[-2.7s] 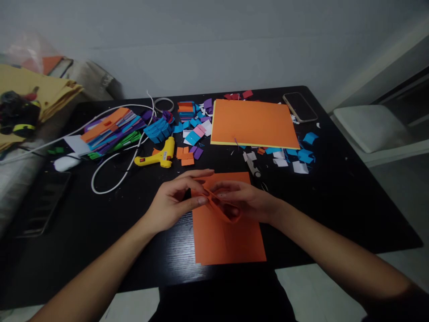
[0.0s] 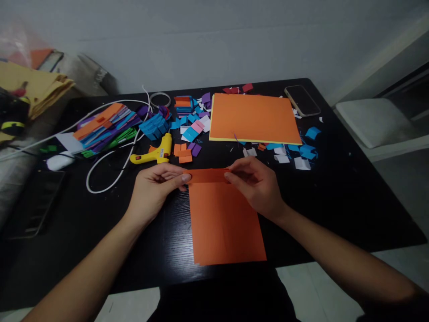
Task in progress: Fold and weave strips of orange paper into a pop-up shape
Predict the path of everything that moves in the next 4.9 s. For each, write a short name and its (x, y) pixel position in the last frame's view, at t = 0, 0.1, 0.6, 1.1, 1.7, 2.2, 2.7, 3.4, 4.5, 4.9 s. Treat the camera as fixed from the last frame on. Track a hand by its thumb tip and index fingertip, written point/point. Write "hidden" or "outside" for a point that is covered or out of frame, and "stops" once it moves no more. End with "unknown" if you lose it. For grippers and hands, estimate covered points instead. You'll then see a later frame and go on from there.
left hand: (192, 177)/(187, 174) (192, 176)/(187, 173) (191, 175)/(187, 171) (190, 175)/(186, 171) (191, 175)/(187, 171) (191, 176)/(187, 172) (194, 180)/(191, 172) (200, 185)/(198, 176) stops
right hand: (226, 175)/(231, 172) (225, 177)/(230, 173) (224, 176)/(230, 173) (224, 175)/(227, 171) (224, 175)/(227, 172) (225, 174)/(227, 171) (227, 175)/(227, 156) (230, 171)/(228, 164) (229, 167)/(229, 172) (229, 168)/(230, 171)

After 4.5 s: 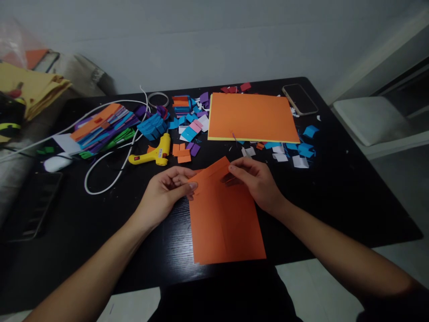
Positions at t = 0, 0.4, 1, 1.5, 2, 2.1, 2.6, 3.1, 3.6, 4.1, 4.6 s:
folded orange paper strip: (210, 176) (212, 176) (213, 178) (210, 192) (206, 211) (206, 214) (208, 221) (203, 210) (210, 192) (213, 176) (213, 176)
left hand: (200, 184)/(197, 176) (201, 186)/(198, 178) (200, 187)/(198, 179) (191, 184)/(204, 178) (205, 194)/(207, 183) (205, 193)/(207, 185) (203, 193)/(206, 193) (201, 188)/(206, 188) (203, 194)/(201, 198) (197, 180)/(195, 181) (195, 180)/(194, 178)
right hand: (227, 166)/(228, 171) (228, 167)/(229, 170) (228, 165)/(230, 168) (222, 173)/(221, 173) (213, 186)/(210, 186) (211, 190)/(212, 189) (208, 194)/(211, 193) (211, 188)/(211, 185) (216, 181)/(216, 180) (231, 164)/(231, 164) (231, 163)/(231, 164)

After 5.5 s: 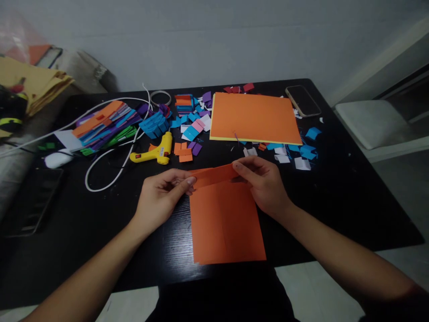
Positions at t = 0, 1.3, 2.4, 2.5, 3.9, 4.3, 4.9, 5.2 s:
folded orange paper strip: (214, 175) (201, 222) (201, 222) (201, 220) (209, 216) (212, 219) (210, 205) (210, 205)
left hand: (196, 178)/(196, 180) (208, 199)/(204, 204) (208, 203)/(206, 208) (207, 200)/(204, 206) (208, 196)/(205, 202) (207, 201)/(205, 208) (202, 192)/(206, 183) (205, 196)/(212, 181)
right hand: (234, 165)/(235, 165) (208, 209)/(213, 206) (210, 208)/(213, 205) (210, 206)/(214, 204) (209, 202)/(213, 201) (209, 203)/(212, 204) (213, 188)/(214, 190) (217, 185)/(212, 179)

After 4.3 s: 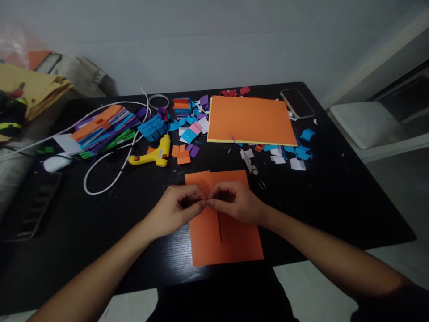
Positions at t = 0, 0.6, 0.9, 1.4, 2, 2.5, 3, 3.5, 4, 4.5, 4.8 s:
folded orange paper strip: (210, 220) (208, 206) (208, 206) (209, 195) (208, 191) (208, 208) (199, 209) (198, 219) (201, 215) (201, 218) (202, 218)
left hand: (205, 203)/(203, 209) (200, 194)/(204, 184) (203, 197)/(210, 182) (203, 192)/(202, 192) (203, 190)/(201, 191) (199, 193)/(201, 190) (198, 190)/(199, 188) (200, 192)/(200, 190) (201, 196)/(204, 192) (203, 199)/(205, 198) (202, 199)/(204, 200)
right hand: (207, 205)/(210, 205) (211, 189)/(212, 191) (215, 186)/(210, 180) (210, 193)/(207, 185) (211, 193)/(209, 183) (213, 195)/(211, 187) (212, 197)/(210, 190) (210, 198)/(211, 192) (213, 196)/(207, 187) (210, 202)/(208, 192) (212, 202)/(213, 196)

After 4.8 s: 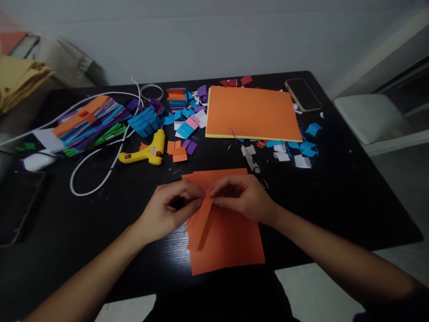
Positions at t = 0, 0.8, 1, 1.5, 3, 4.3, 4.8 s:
folded orange paper strip: (200, 222) (200, 222) (201, 223) (203, 229) (212, 224) (218, 234) (223, 237)
left hand: (199, 200)/(202, 201) (200, 200)/(203, 200) (201, 199)/(201, 202) (195, 209)/(218, 205) (201, 210)/(203, 204) (202, 215)/(207, 210) (201, 217)/(205, 214)
right hand: (210, 204)/(211, 197) (211, 200)/(209, 195) (212, 199)/(209, 194) (209, 202)/(207, 194) (208, 203)/(205, 197) (206, 216)/(207, 204) (206, 217)/(206, 205)

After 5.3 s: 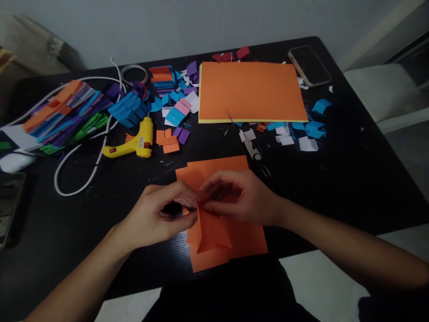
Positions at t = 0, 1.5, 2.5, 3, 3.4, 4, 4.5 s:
folded orange paper strip: (211, 228) (193, 218) (202, 223) (205, 222) stops
left hand: (195, 211)/(200, 208) (198, 190)/(201, 191) (204, 196)/(196, 200) (199, 195)/(199, 198) (203, 199)/(199, 205) (197, 192)/(199, 201) (201, 198)/(201, 202)
right hand: (204, 210)/(201, 195) (205, 195)/(202, 186) (205, 194)/(201, 192) (203, 197)/(200, 192) (202, 199)/(199, 196) stops

